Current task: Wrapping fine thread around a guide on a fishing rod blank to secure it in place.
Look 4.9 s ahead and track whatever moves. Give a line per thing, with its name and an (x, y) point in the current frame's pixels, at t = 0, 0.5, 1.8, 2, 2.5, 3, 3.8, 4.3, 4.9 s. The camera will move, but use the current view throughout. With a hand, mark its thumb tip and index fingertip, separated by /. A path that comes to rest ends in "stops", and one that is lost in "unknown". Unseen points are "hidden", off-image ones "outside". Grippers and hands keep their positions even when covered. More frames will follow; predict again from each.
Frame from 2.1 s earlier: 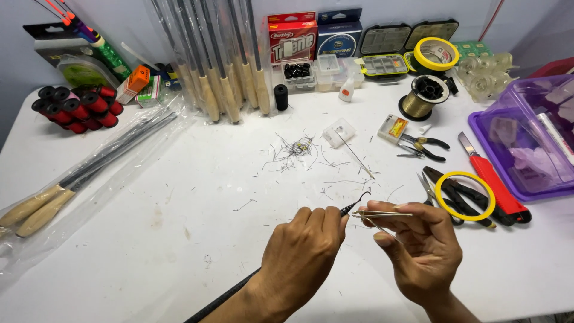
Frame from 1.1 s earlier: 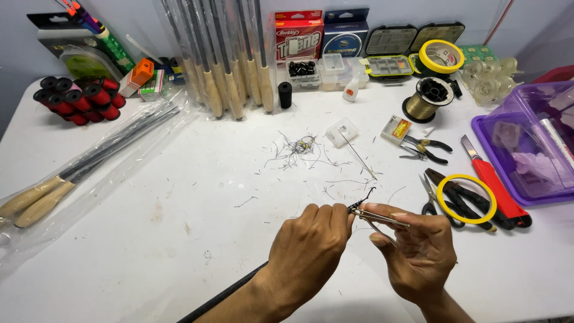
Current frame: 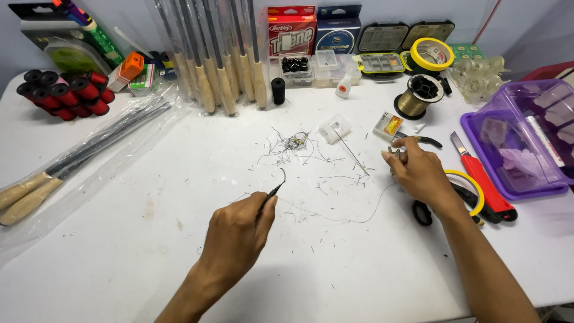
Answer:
black fishing rod blank: (271, 195) (300, 193) (303, 203) (305, 203) (307, 203) (307, 204) (311, 204) (314, 207) (309, 205)
metal nail clipper: (396, 154) (380, 158) stops
fine wrapping thread: (345, 221) hidden (337, 204) (340, 203) (340, 204) stops
left hand: (272, 203)/(260, 220) (304, 200)/(307, 220) (304, 209)/(313, 212) (301, 208)/(319, 210) (307, 211)/(321, 208) (304, 211)/(312, 214) (304, 211)/(312, 202) (314, 218)/(313, 212) (306, 213)/(317, 208)
right hand: (386, 154)/(393, 151) (335, 192)/(306, 180) (366, 207)/(365, 214) (369, 206)/(368, 214) (369, 206)/(367, 213) (373, 206)/(370, 211) (372, 207)/(370, 213) (372, 209)/(370, 213) (375, 210)/(374, 215)

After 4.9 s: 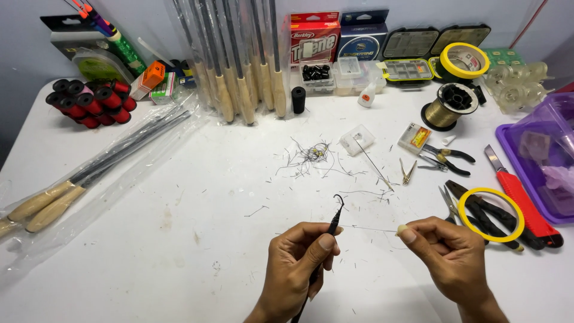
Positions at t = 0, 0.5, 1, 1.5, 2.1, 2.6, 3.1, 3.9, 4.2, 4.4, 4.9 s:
black fishing rod blank: (333, 228) (337, 231) (343, 230) (345, 236) (352, 238) (358, 242) (364, 253) (357, 246) (368, 252) (366, 253) (376, 256)
fine wrapping thread: (370, 229) (370, 232) (371, 231) (373, 233) (375, 239) (378, 240) (393, 238) (382, 236) (381, 220) (385, 223) (382, 229)
left hand: (330, 238)/(341, 232) (329, 238)/(334, 238) (336, 238)/(354, 234) (350, 251)/(345, 239) (345, 246)/(351, 240) (351, 253)/(364, 249) (358, 264)/(367, 259) (357, 260)/(360, 237) (364, 268)/(369, 246) (362, 269)/(369, 248) (372, 272)/(377, 249)
right hand: (404, 234)/(403, 239) (400, 236)/(399, 241) (399, 236)/(398, 241) (401, 237)/(400, 242) (397, 243)/(396, 250) (397, 243)/(394, 247) (424, 225)/(411, 241) (413, 244)/(402, 252) (394, 203)/(387, 209) (395, 210)/(389, 215) (393, 214)/(387, 219)

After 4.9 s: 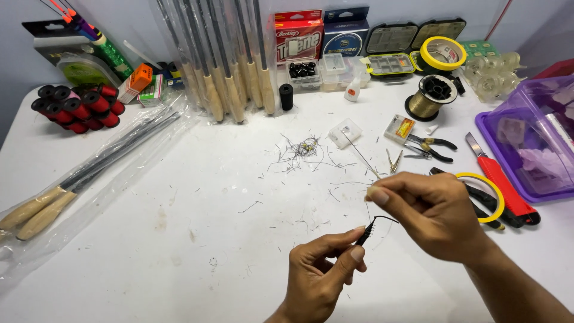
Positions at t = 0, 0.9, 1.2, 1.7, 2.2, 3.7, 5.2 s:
black fishing rod blank: (363, 237) (333, 225) (337, 229) (340, 232) (341, 230) (348, 235) (339, 230)
fine wrapping thread: (368, 211) (368, 236) (368, 232) (367, 232) (363, 231) (352, 254) (366, 233)
left hand: (360, 252)/(365, 230) (330, 237)/(335, 217) (332, 237)/(335, 232) (345, 250)/(338, 237) (332, 236)/(341, 229) (347, 247)/(354, 238) (329, 238)/(349, 226)
right hand: (376, 195)/(372, 201) (406, 253)/(399, 253) (406, 240)/(399, 240) (399, 236)/(393, 236) (390, 237)/(384, 238) (361, 270)/(356, 275) (394, 239)/(393, 239)

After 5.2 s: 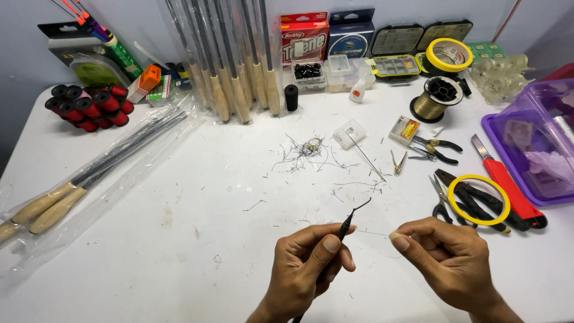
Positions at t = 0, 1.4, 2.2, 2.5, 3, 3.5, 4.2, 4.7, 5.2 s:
left hand: (334, 238)/(354, 226) (344, 242)/(344, 227) (338, 245)/(339, 221) (332, 236)/(335, 214) (329, 235)/(341, 229) (341, 240)/(341, 229) (333, 233)/(340, 229) (337, 238)/(340, 229) (343, 240)/(330, 228)

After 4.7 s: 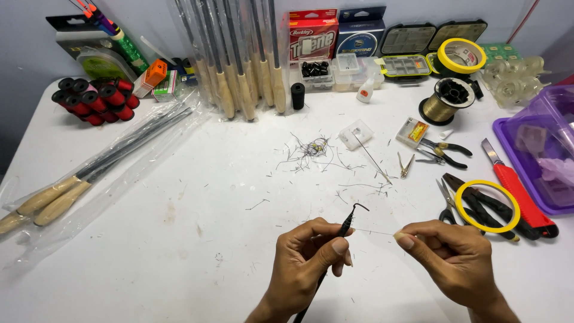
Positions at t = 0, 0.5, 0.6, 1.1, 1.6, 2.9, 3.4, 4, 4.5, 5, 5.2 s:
left hand: (342, 243)/(345, 234) (348, 245)/(334, 233) (347, 243)/(334, 234) (342, 244)/(343, 229) (344, 239)/(330, 232) (342, 244)/(339, 232) (334, 234)/(349, 235) (337, 236)/(352, 235) (340, 235)/(355, 238) (343, 238)/(358, 241) (353, 250)/(346, 234)
right hand: (402, 241)/(401, 240) (405, 239)/(405, 240) (407, 240)/(406, 239) (409, 239)/(409, 238) (418, 243)/(417, 241) (422, 239)/(423, 237) (420, 238)/(421, 237) (416, 240)/(416, 239) (409, 241)/(409, 240) (404, 243)/(402, 243) (402, 244)/(401, 243)

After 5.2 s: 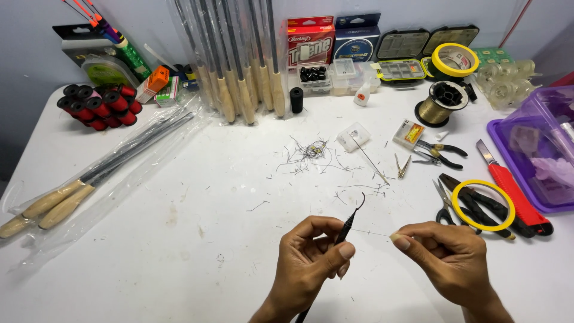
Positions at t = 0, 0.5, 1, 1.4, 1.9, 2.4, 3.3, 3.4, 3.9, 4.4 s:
black fishing rod blank: (344, 231) (350, 231) (349, 225) (344, 227) (339, 216) (330, 196) (341, 177) (340, 174) stops
fine wrapping thread: (370, 232) (372, 234) (368, 230) (367, 231) (366, 220) hidden hidden hidden hidden hidden
thin metal needle rod: (370, 160) (370, 160) (370, 160) (370, 160) (370, 160) (370, 160) (372, 136) (393, 145) (380, 141) (389, 141)
left hand: (351, 248)/(344, 232) (344, 239)/(355, 234) (345, 234)/(356, 235) (356, 234)/(348, 239) (352, 217)/(351, 222) (341, 194)/(341, 203) (353, 176)/(352, 185) (352, 173)/(351, 183) (349, 170)/(348, 181) (353, 171)/(353, 180)
right hand: (398, 241)/(397, 241) (393, 242)/(393, 241) (386, 237)/(386, 240) (382, 239)/(382, 242) (384, 228)/(384, 230) (387, 172)/(385, 168) (378, 147)/(381, 150) (383, 142)/(386, 145) (381, 141)/(384, 143) (397, 146)/(398, 148)

